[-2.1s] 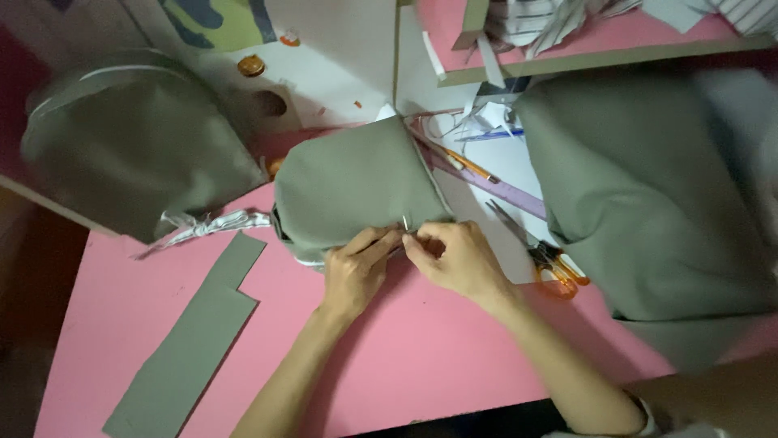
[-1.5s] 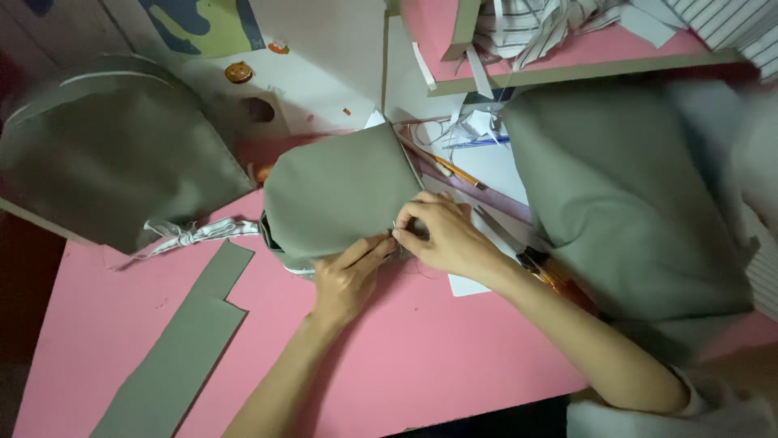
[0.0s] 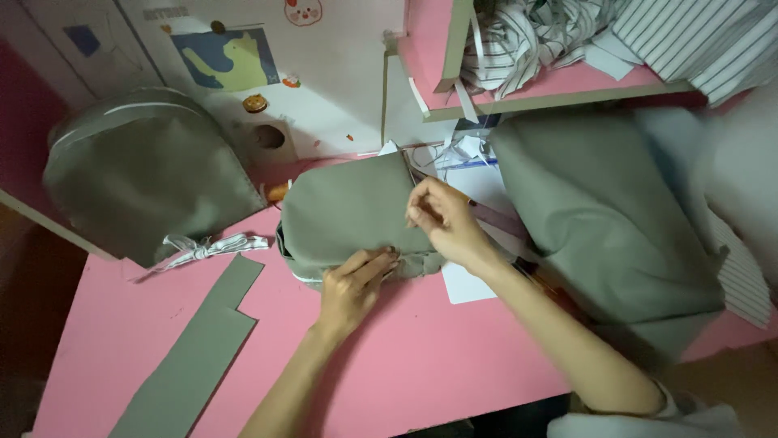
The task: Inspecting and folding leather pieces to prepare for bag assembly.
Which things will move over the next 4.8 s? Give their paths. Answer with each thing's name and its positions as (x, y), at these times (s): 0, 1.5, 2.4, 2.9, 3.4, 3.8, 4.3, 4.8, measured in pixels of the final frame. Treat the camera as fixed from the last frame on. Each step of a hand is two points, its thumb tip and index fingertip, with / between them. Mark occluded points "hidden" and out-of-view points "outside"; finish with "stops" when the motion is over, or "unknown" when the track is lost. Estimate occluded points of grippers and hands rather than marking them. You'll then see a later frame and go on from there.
sewing needle with thread: (408, 217) (439, 239) (460, 272) (500, 286) (415, 219) (428, 218) (432, 229) (397, 252)
left hand: (385, 262)/(396, 261) (381, 258)/(387, 254) (373, 265)/(381, 248) (378, 271)/(381, 252) (375, 263)/(388, 256) stops
right hand: (411, 208)/(411, 209) (447, 241)/(436, 232) (472, 276)/(467, 276) (526, 294)/(526, 303) (426, 219)/(419, 219) (435, 225)/(430, 218) (441, 228)/(436, 226) (411, 249)/(404, 250)

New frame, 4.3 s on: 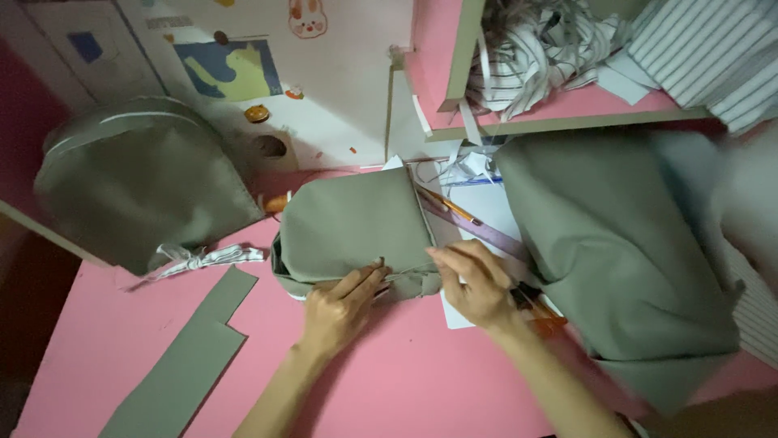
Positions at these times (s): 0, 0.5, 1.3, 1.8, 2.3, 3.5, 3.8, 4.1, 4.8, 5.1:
sewing needle with thread: (428, 252) (391, 274) (436, 241) (452, 232) (403, 271) (395, 277) (394, 278) (390, 279) (391, 283) (399, 270)
right hand: (437, 251)/(432, 250) (406, 272)/(398, 273) (446, 244)/(440, 239) (463, 231)/(457, 229) (429, 257)/(408, 265) (416, 262)/(407, 277) (414, 259)/(402, 278) (407, 264)/(397, 281) (412, 267)/(396, 287) (420, 247)/(403, 266)

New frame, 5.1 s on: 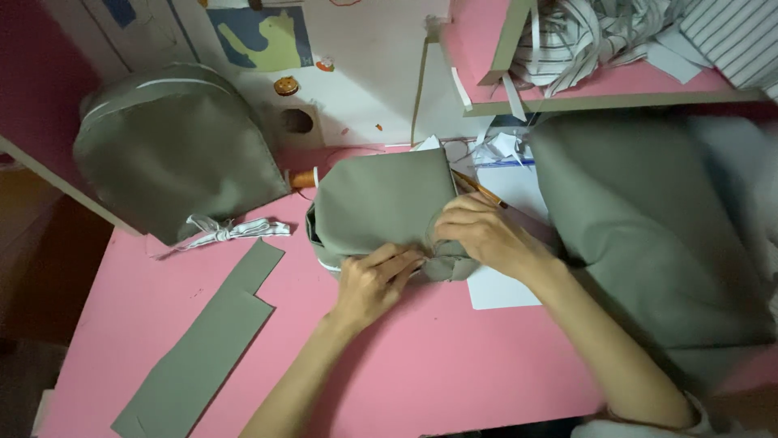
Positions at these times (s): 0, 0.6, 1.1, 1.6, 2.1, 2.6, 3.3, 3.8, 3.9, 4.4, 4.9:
right hand: (454, 221)/(435, 240) (447, 242)/(422, 259) (450, 235)/(430, 249) (456, 253)/(438, 264) (431, 267)/(425, 275) (422, 276)/(426, 283) (415, 277)/(425, 284) (424, 273)/(429, 280) (423, 272)/(428, 279) (417, 276)/(415, 283) (407, 279)/(416, 286)

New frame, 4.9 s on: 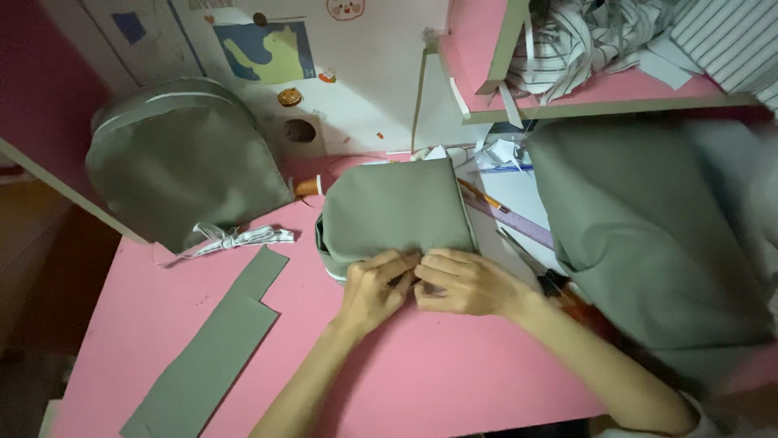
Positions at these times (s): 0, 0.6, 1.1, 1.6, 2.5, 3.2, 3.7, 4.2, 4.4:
sewing needle with thread: hidden hidden (403, 290) (419, 287) (442, 281) (436, 275) (433, 269) (432, 261) (433, 261)
right hand: (413, 282)/(422, 289) (423, 280)/(426, 285) (411, 338)/(414, 329) (428, 370)/(423, 382) (446, 283)/(443, 281) (441, 283)/(438, 276) (436, 281)/(431, 281) (438, 269)/(436, 273) (437, 280)/(433, 285)

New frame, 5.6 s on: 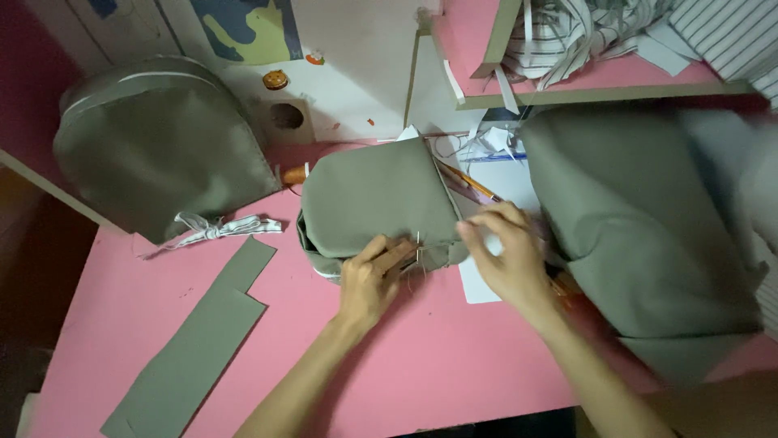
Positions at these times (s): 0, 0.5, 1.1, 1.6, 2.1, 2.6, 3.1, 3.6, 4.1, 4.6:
sewing needle with thread: (418, 245) (416, 239) (418, 235) (466, 198) (492, 182) (511, 175) (523, 176) (493, 209) (501, 195) (461, 208)
left hand: (399, 253)/(413, 251) (398, 250)/(412, 250) (402, 250)/(409, 251) (408, 248)/(412, 250) (409, 252)/(413, 254) (410, 255)/(414, 255) (409, 253)/(414, 255) (417, 259)/(415, 246) (406, 266)/(416, 241) (390, 253)/(405, 247)
right hand: (458, 229)/(467, 226) (417, 247)/(421, 246) (416, 233)/(419, 236) (471, 196)/(476, 195) (496, 170)/(502, 168) (505, 171)/(519, 169) (529, 169)/(538, 168) (494, 187)/(499, 154) (515, 173)/(507, 169) (461, 208)/(452, 208)

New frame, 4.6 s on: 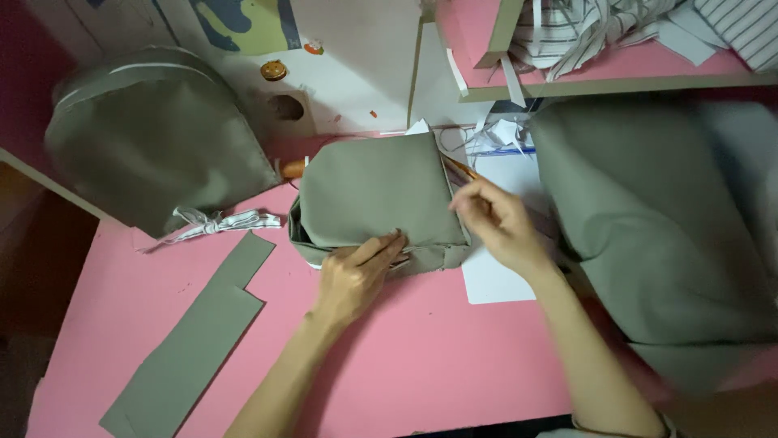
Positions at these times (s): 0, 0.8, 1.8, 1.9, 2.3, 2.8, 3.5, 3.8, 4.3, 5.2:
sewing needle with thread: (458, 204) (466, 210) (459, 201) (464, 197) (497, 191) (466, 200) (458, 208) (457, 210) (500, 195) (411, 248)
left hand: (386, 250)/(402, 245) (387, 250)/(397, 239) (402, 257)/(409, 234) (405, 261)/(407, 230) (387, 256)/(397, 251) (403, 275)/(404, 278) (390, 268)/(392, 271) (391, 267)/(386, 274) (395, 254)/(405, 248) (394, 258)/(398, 253)
right hand: (459, 205)/(450, 205) (470, 198)/(455, 178) (459, 196)/(449, 193) (468, 192)/(457, 194) (502, 182)/(489, 185) (473, 196)/(462, 203) (467, 201)/(461, 211) (470, 204)/(464, 210) (521, 180)/(505, 183) (440, 230)/(421, 240)

